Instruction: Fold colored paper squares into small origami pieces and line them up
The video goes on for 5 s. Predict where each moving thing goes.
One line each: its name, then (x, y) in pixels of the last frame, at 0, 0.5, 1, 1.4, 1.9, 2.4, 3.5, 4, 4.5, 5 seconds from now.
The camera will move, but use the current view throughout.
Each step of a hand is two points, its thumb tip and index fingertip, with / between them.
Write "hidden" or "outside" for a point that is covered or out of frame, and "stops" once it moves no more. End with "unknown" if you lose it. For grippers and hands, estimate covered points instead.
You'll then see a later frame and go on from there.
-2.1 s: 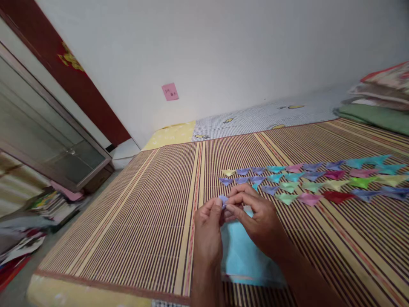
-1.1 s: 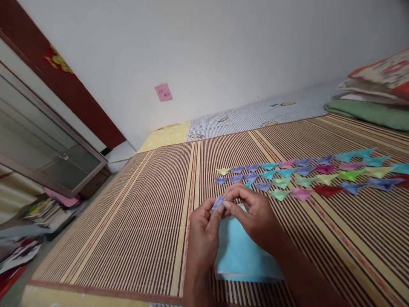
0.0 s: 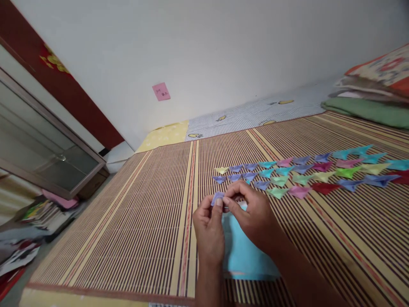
small purple origami piece: (218, 199) (218, 198) (219, 199) (225, 199) (224, 201) (222, 199) (225, 203) (226, 206) (225, 202) (225, 202)
left hand: (221, 197)/(226, 200) (221, 196)/(226, 202) (221, 196)/(226, 208) (225, 201)/(231, 214) (227, 201)/(230, 219) (218, 198)/(226, 218) (221, 199)/(218, 200) stops
right hand: (226, 195)/(227, 200) (226, 197)/(228, 205) (226, 199)/(220, 202) (230, 196)/(229, 202) (227, 198)/(233, 212) (227, 199)/(232, 215) (231, 198)/(230, 210) (230, 199)/(226, 204) (236, 193)/(233, 202) (238, 196)/(229, 204)

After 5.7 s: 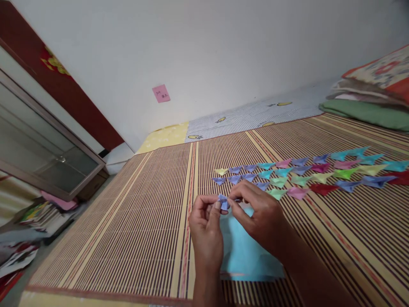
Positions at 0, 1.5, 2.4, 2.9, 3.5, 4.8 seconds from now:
small purple origami piece: (224, 203) (224, 205) (226, 208) (227, 201) (232, 198) outside
left hand: (220, 200)/(221, 203) (217, 204)/(217, 205) (226, 208)/(233, 205) (222, 205)/(231, 203) (225, 205)/(236, 203) outside
right hand: (232, 197)/(232, 205) (233, 199)/(231, 208) (232, 204)/(226, 209) (235, 203)/(235, 204) (239, 197)/(241, 202) unknown

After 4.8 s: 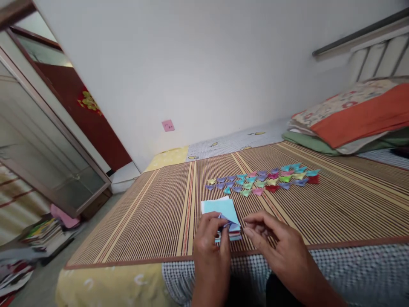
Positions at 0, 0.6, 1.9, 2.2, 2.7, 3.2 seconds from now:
small purple origami piece: (226, 225) (251, 261) outside (252, 293) (251, 292) (229, 257)
left hand: (223, 226)/(231, 225) (244, 263)/(261, 268) (249, 305)/(248, 274) (235, 277)/(238, 269) (246, 284)/(241, 259) (235, 257)/(229, 243)
right hand: (245, 227)/(243, 226) (267, 264)/(265, 272) (248, 274)/(249, 297) (245, 265)/(239, 281) (241, 267)/(231, 278) (243, 243)/(244, 246)

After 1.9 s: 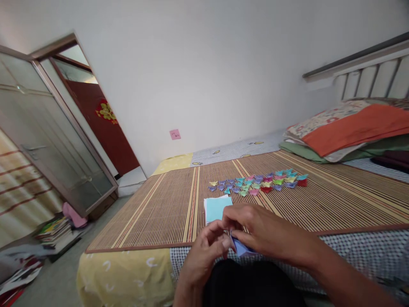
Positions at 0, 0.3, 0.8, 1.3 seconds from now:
small purple origami piece: (240, 246) (238, 241) (237, 240) (225, 225)
left hand: (235, 242)/(237, 231) (227, 232)/(230, 232) (234, 234)/(232, 225) (228, 223)/(226, 218)
right hand: (236, 229)/(235, 237) (235, 226)/(230, 233) (232, 228)/(225, 233) (234, 214)/(235, 218)

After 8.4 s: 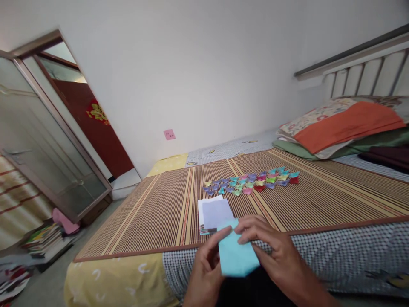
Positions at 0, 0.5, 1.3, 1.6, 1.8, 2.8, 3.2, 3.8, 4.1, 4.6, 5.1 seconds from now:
light blue paper square: (236, 250) (232, 224) (233, 235) (234, 238) (236, 242) (238, 234) (234, 236) (234, 247) (219, 242) stops
left hand: (235, 256)/(228, 226) (231, 246)/(213, 216) (230, 231)/(233, 228) (235, 234)/(235, 231) (238, 238)/(238, 241) (229, 243)/(243, 249) (228, 246)/(245, 250) (236, 248)/(246, 253) (227, 237)/(222, 224) (231, 244)/(238, 239) (229, 239)/(237, 240)
right hand: (246, 238)/(242, 245) (241, 238)/(236, 239) (238, 234)/(242, 247) (239, 234)/(246, 244) (238, 236)/(239, 227) (245, 222)/(242, 233) (242, 222)/(237, 235) (239, 230)/(231, 242) (249, 241)/(233, 225) (239, 237)/(242, 247) (239, 236)/(236, 228)

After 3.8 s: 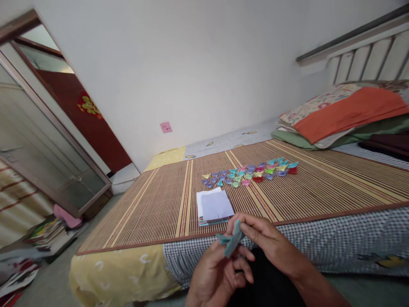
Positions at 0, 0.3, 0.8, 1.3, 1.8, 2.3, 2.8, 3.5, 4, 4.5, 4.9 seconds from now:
light blue paper square: (232, 239) (216, 233) (218, 233) (218, 231) (228, 221) (245, 259) (231, 238) (229, 235) (230, 249) (228, 243) (225, 241)
left hand: (234, 240)/(244, 244) (225, 229)/(220, 216) (228, 236)/(236, 230) (226, 231)/(235, 232) (226, 236)/(232, 235) (226, 236)/(228, 224) (220, 231)/(223, 223) (233, 238)/(237, 237) (224, 239)/(231, 244) (224, 236)/(227, 229) (222, 231)/(212, 216)
right hand: (237, 222)/(229, 234) (246, 232)/(231, 217) (237, 229)/(239, 238) (237, 227)/(234, 219) (235, 220)/(238, 230) (241, 232)/(236, 237) (248, 240)/(237, 248) (242, 233)/(239, 226) (233, 227)/(233, 236) (226, 238)/(226, 249) (230, 228)/(226, 236)

